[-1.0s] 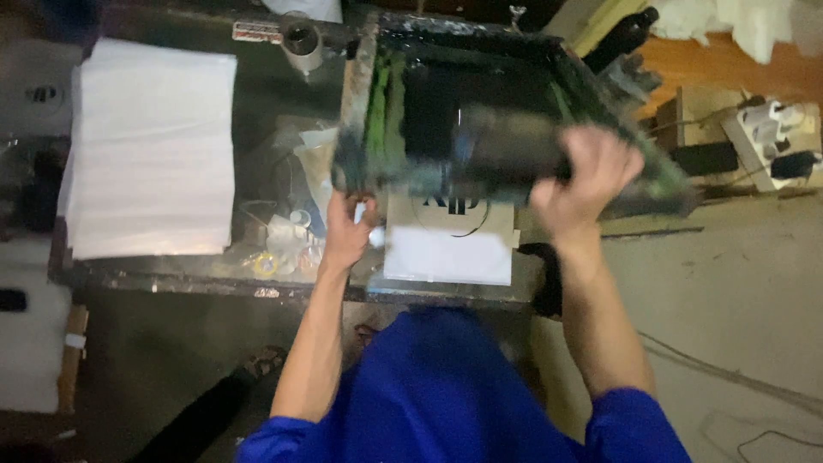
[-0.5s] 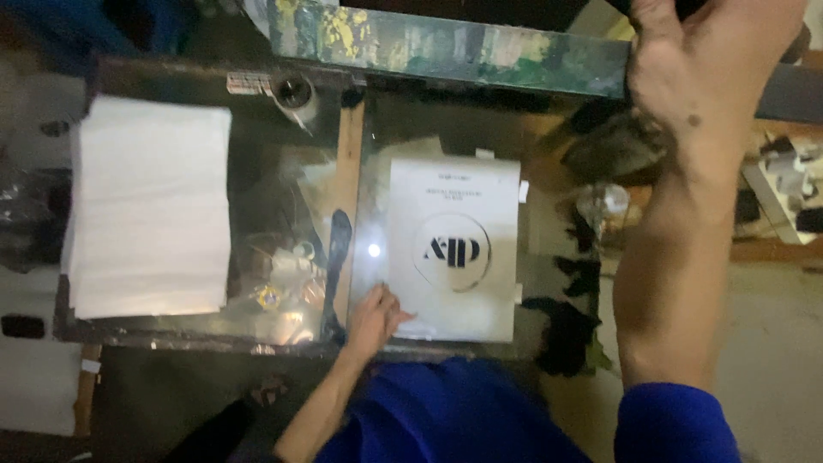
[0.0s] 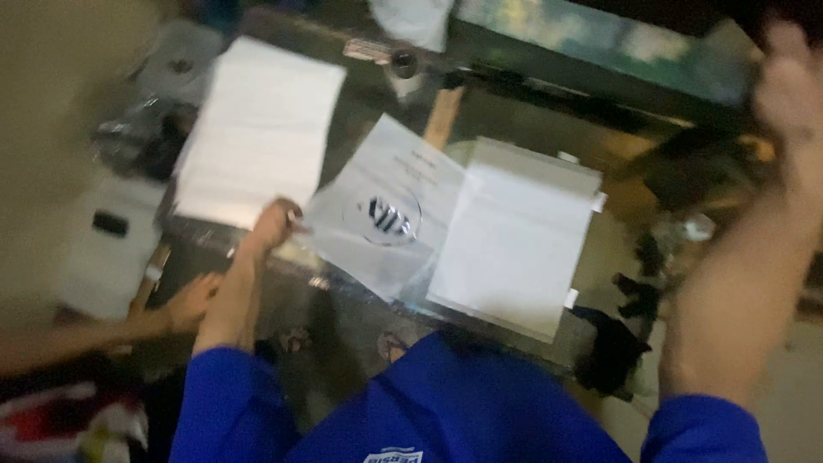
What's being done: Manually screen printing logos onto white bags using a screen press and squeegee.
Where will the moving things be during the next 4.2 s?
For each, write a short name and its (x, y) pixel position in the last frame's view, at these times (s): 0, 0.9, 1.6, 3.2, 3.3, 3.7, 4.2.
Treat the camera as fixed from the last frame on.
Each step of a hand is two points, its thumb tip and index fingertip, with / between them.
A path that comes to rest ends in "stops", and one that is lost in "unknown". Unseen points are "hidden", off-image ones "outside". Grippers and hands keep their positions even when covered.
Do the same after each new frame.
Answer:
ink-stained screen printing frame: (617, 45) (529, 199) (524, 208) (665, 85) (641, 112) (564, 198) (522, 208)
dark squeegee: hidden (509, 289) (548, 154) hidden hidden (572, 245) (510, 291)
white bag with logo: (388, 213) (278, 318) hidden hidden hidden hidden hidden
white bag with logo: (514, 239) hidden hidden (420, 217) (386, 204) (333, 185) (333, 185)
left hand: (304, 226)/(300, 221) (404, 273)/(403, 278) (391, 276)/(401, 267) (343, 224)/(342, 220) (312, 211)/(306, 208) (422, 278)/(416, 250) (422, 285)/(402, 279)
right hand: (768, 60)/(776, 33) (504, 293)/(510, 272) (542, 172)/(556, 150) (765, 44)/outside unknown

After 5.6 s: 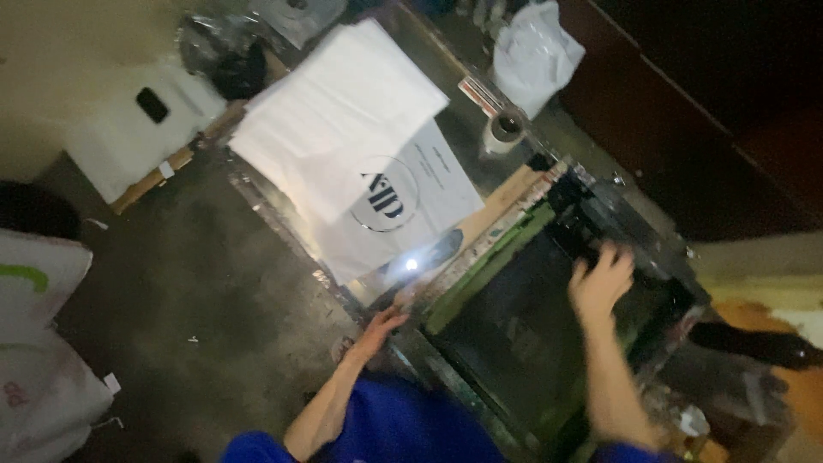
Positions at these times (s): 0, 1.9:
ink-stained screen printing frame: (547, 322) (770, 296)
left hand: (407, 318)/(404, 306) (414, 331)/(398, 324)
right hand: (580, 268)/(605, 251) outside

